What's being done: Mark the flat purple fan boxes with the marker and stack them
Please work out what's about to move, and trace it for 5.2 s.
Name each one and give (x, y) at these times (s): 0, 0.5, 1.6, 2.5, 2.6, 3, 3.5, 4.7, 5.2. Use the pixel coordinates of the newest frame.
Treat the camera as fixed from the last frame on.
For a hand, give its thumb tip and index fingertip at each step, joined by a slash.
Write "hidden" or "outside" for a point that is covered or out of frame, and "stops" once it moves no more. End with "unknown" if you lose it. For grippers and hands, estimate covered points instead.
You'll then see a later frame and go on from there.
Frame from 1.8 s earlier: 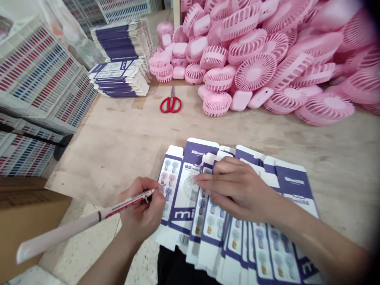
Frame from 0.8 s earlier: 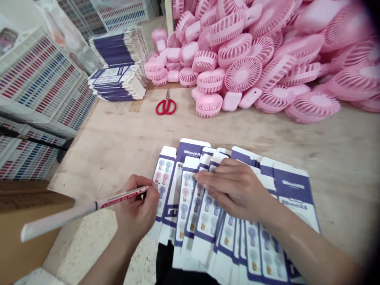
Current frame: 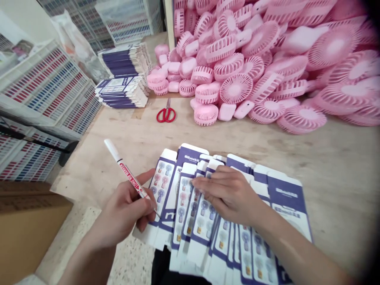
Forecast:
white marker with red label: (131, 177) (136, 183) (144, 230) (113, 237) (119, 241) (133, 235) hidden (102, 205) (128, 171)
flat purple fan box: (167, 195) (176, 202) (177, 203) hidden hidden hidden hidden hidden hidden
flat purple fan box: hidden hidden (166, 201) (175, 204) (177, 206) (177, 206) (177, 206) hidden hidden
left hand: (151, 204)/(157, 172) (158, 213)/(168, 179) (155, 188)/(151, 178) (166, 196)/(172, 186) (166, 198)/(165, 198) (168, 200)/(169, 203) unknown

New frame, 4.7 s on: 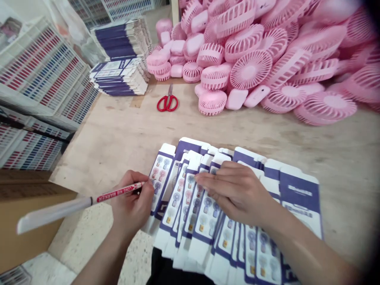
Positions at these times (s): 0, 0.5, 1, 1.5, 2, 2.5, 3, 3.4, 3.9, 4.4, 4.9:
white marker with red label: (95, 200) (124, 164) (97, 200) (121, 165) (98, 197) (98, 170) (105, 177) (115, 203) (122, 175) (148, 185) (113, 200)
flat purple fan box: hidden hidden hidden hidden (163, 183) (158, 187) (171, 191) (171, 191) (171, 191) hidden hidden
flat purple fan box: hidden hidden hidden hidden hidden hidden (160, 176) (160, 176) (155, 186) (176, 194) hidden
left hand: (150, 181)/(147, 183) (146, 186)/(153, 168) (151, 183)/(148, 185) (147, 188)/(150, 170) (150, 184)/(147, 185) (146, 185)/(148, 175) (153, 194)/(158, 183) (153, 186)/(151, 188) (146, 200)/(155, 170) (160, 216)/(171, 187) (153, 184)/(152, 187)

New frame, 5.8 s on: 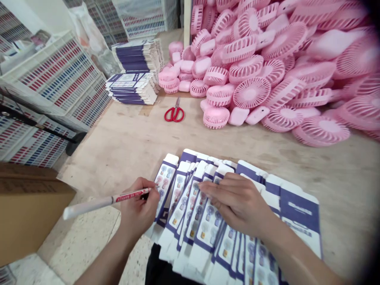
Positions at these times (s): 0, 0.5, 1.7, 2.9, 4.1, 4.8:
white marker with red label: (116, 199) (135, 174) (134, 178) (151, 182) (136, 178) (135, 174)
flat purple fan box: hidden hidden hidden hidden (164, 179) (159, 194)
left hand: (156, 189)/(155, 191) (151, 198)/(160, 176) (149, 201)/(161, 181) (159, 206)/(169, 186) (157, 200)/(163, 188) (151, 193)/(157, 177)

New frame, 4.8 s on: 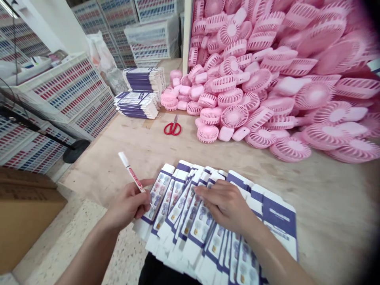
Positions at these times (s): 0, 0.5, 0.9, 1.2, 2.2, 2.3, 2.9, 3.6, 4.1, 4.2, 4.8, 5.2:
white marker with red label: (136, 180) (120, 201) (120, 182) (144, 191) (137, 186) (150, 193) (112, 194) (118, 193) (137, 178) (135, 180) (127, 198) (137, 181)
flat purple fan box: hidden (160, 192) (157, 197) (166, 200) hidden hidden hidden hidden hidden hidden hidden hidden
left hand: (150, 197)/(155, 183) (152, 196)/(150, 197) (149, 196)/(150, 187) (154, 208)/(163, 190) (153, 209)/(161, 189) (157, 211)/(165, 196) (150, 194)/(150, 190) (151, 193)/(150, 194) (152, 198)/(156, 184) (153, 201)/(158, 184) (154, 196)/(153, 196) (153, 202)/(159, 185)

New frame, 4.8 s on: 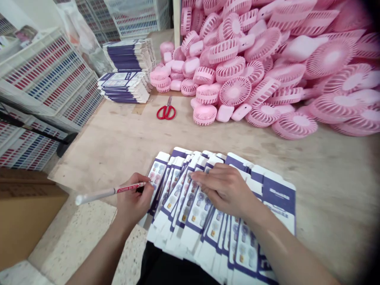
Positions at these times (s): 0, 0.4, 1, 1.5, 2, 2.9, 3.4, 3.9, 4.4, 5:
white marker with red label: (119, 190) (127, 171) (116, 190) (123, 171) (116, 188) (109, 189) (129, 169) (110, 187) (131, 170) (112, 188)
left hand: (149, 185)/(147, 185) (146, 192)/(153, 173) (150, 185)/(148, 186) (146, 193)/(154, 175) (150, 184)/(149, 185) (147, 184)/(146, 184) (145, 190)/(151, 172) (148, 183)/(146, 184) (147, 189)/(152, 173) (149, 184)/(147, 184)

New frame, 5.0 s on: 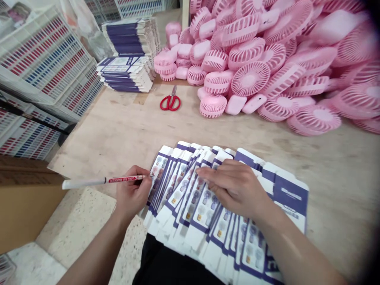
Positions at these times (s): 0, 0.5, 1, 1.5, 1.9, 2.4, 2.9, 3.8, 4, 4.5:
white marker with red label: (112, 180) (134, 165) (120, 158) (119, 177) (127, 170) (138, 184) (109, 181) (135, 168) (115, 169) (111, 168)
flat purple fan box: hidden hidden hidden (161, 173) (156, 183) (164, 188) hidden hidden hidden hidden
flat purple fan box: hidden hidden hidden hidden hidden hidden (163, 185) (168, 190) (173, 194) (173, 194)
flat purple fan box: hidden hidden hidden hidden hidden hidden hidden (159, 169) (159, 169) (157, 182)
left hand: (151, 177)/(148, 177) (149, 187)/(155, 166) (151, 177)/(156, 168) (152, 177)/(151, 177) (145, 192)/(154, 173) (150, 213)/(164, 182) (154, 182)/(151, 184) (154, 191)/(161, 179) (154, 184)/(156, 180) (151, 180)/(152, 175)
right hand: (213, 179)/(200, 178) (213, 179)/(200, 179) (229, 182)/(214, 179) (229, 181)/(214, 178) (227, 181)/(214, 178) (227, 185)/(214, 183) (241, 186)/(224, 184) (237, 183)/(223, 181) stops

